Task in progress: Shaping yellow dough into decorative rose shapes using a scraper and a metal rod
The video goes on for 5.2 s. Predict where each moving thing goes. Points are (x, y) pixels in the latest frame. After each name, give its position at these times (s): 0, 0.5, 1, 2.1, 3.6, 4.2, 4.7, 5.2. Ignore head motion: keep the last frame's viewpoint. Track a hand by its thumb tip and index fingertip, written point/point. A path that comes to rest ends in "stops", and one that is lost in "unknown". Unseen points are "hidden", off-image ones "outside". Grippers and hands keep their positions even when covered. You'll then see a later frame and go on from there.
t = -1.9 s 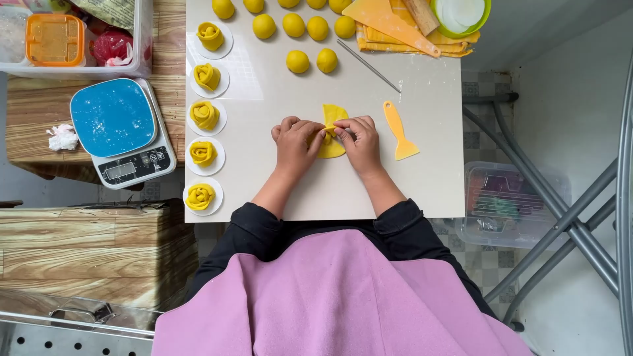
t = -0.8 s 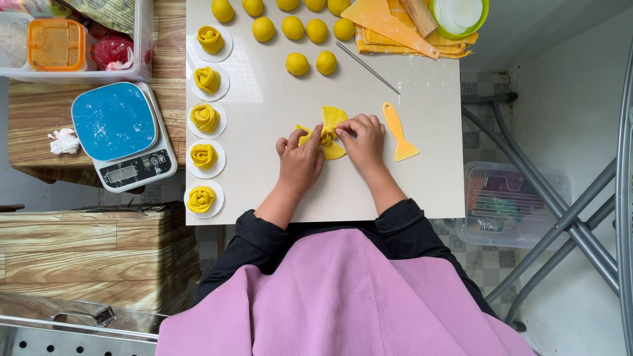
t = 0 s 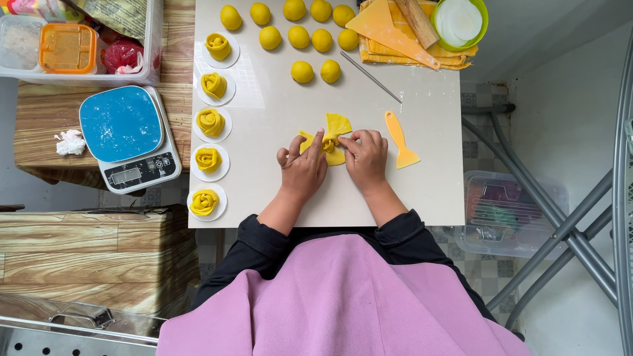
left hand: (322, 155)/(322, 132) (321, 154)/(321, 133) (321, 154)/(321, 134) (317, 153)/(320, 144) (329, 157)/(322, 142) (312, 150)/(313, 139) stops
right hand: (349, 144)/(341, 142) (346, 144)/(339, 146) (346, 144)/(341, 148) (359, 137)/(349, 142) (357, 137)/(347, 141) (348, 156)/(347, 152) (343, 155)/(349, 159) (342, 160)/(350, 161)

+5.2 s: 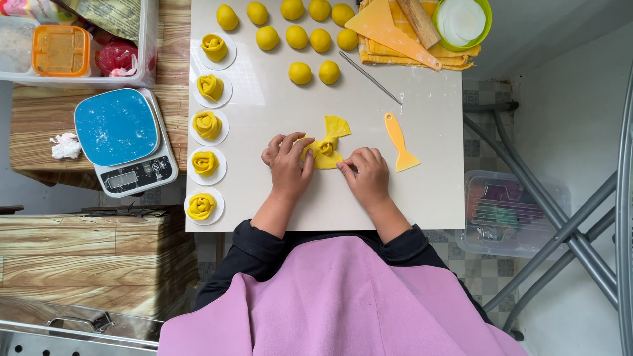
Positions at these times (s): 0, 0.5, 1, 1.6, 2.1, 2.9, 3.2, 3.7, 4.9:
thin metal rod: (371, 78) (371, 78) (371, 78) (371, 78) (371, 78) (371, 78) (371, 78) (360, 83) (338, 158)
small orange scraper with handle: (401, 144) (401, 144) (401, 144) (401, 144) (401, 144) (406, 142) (419, 141) stops
left hand: (309, 150)/(311, 141) (327, 163)/(320, 155) (326, 159)/(321, 157) (316, 157)/(311, 154) (317, 160)/(316, 159) (319, 188)/(319, 170) (319, 186)/(316, 172) (315, 185)/(315, 175) (333, 189)/(318, 154)
right hand: (339, 163)/(348, 165) (338, 153)/(340, 158) (333, 160)/(344, 140) (335, 149)/(336, 150) (340, 153)/(339, 151) (369, 159)/(371, 142) (381, 138)/(390, 122) (382, 103)/(379, 99) (370, 153)/(366, 151)

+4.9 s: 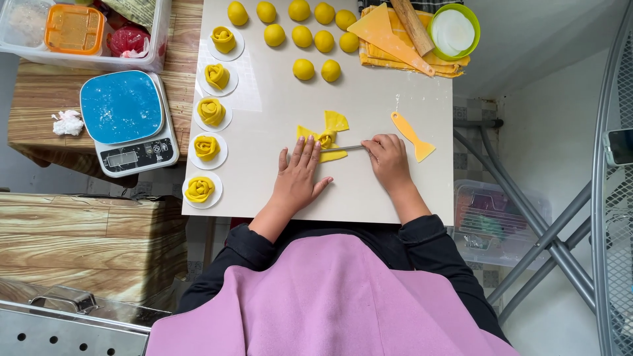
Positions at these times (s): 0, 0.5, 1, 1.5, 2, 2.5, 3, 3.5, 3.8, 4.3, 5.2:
thin metal rod: (338, 148) (338, 155) (340, 162) (338, 181) (342, 153) (340, 148) (339, 153) (339, 159) (339, 159) (337, 159) (338, 165)
left hand: (332, 178)/(318, 145) (335, 190)/(320, 156) (331, 197)/(321, 165) (317, 189)/(317, 185) (323, 156)/(321, 155) (314, 158)/(319, 153) (319, 176)/(321, 152) (315, 180)/(320, 160) (314, 182)/(320, 162) (323, 184)/(316, 153) (327, 188)/(319, 160)
right hand: (368, 147)/(364, 145) (356, 172)/(357, 148) (357, 183)/(356, 162) (352, 176)/(357, 173) (353, 156)/(357, 154) (342, 163)/(344, 142) (335, 173)/(339, 155) (339, 172)/(339, 164) (340, 170)/(340, 164) (345, 163)/(346, 154) (348, 172)/(344, 169)

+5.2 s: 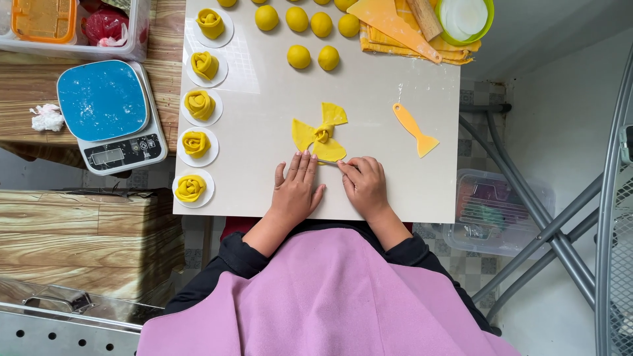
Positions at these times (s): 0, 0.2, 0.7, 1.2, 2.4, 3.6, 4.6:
thin metal rod: (334, 163) (335, 165) (333, 172) (359, 161) (374, 143) stops
left hand: (323, 186)/(315, 158) (320, 185)/(315, 161) (306, 178)/(310, 171) (309, 175)/(306, 165) (318, 157)/(315, 156) (313, 156)/(314, 154) (309, 152)/(310, 151)
right hand: (345, 171)/(340, 168) (344, 171)/(340, 170) (336, 175)/(338, 174) (364, 156)/(359, 161) (323, 156)/(329, 156) (327, 155)/(332, 154) (330, 153)/(334, 153)

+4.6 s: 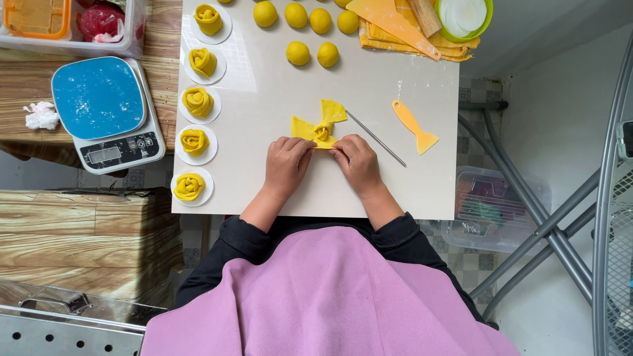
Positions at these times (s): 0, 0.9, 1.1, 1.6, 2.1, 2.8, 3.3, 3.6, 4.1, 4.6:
left hand: (310, 148)/(311, 147) (315, 140)/(313, 118) (307, 133)/(306, 130) (310, 119)/(312, 121) (314, 128)/(320, 119) (312, 131)/(322, 114) (312, 132)/(319, 122) (317, 128)/(319, 120) (321, 130)/(318, 123) (324, 134)/(320, 123)
right hand: (331, 149)/(335, 149) (328, 139)/(328, 134) (325, 139)/(326, 134) (323, 141)/(323, 136) (321, 141)/(323, 136) (324, 141)/(324, 137) (328, 141)/(326, 138) (326, 143)/(324, 140) (331, 143)/(330, 140) (331, 143)/(334, 141)

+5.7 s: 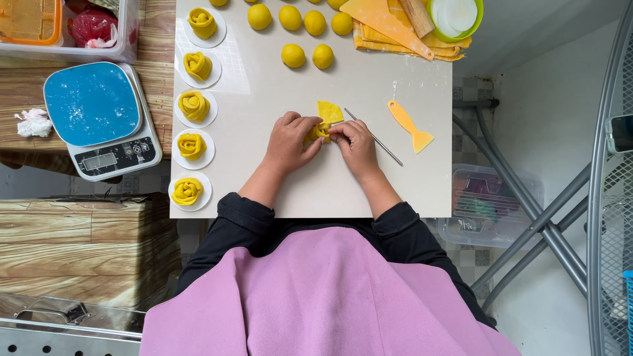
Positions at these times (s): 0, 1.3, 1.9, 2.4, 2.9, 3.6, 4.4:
left hand: (325, 137)/(319, 123) (318, 136)/(316, 119) (307, 133)/(310, 122) (305, 132)/(310, 127) (304, 131)/(307, 125) (290, 122)/(291, 118) (295, 120)/(290, 118)
right hand: (330, 133)/(329, 133) (329, 128)/(331, 129) (330, 127)/(331, 129) (332, 127)/(332, 129) (332, 127)/(332, 129) (333, 127)/(332, 129) (340, 122)/(338, 122)

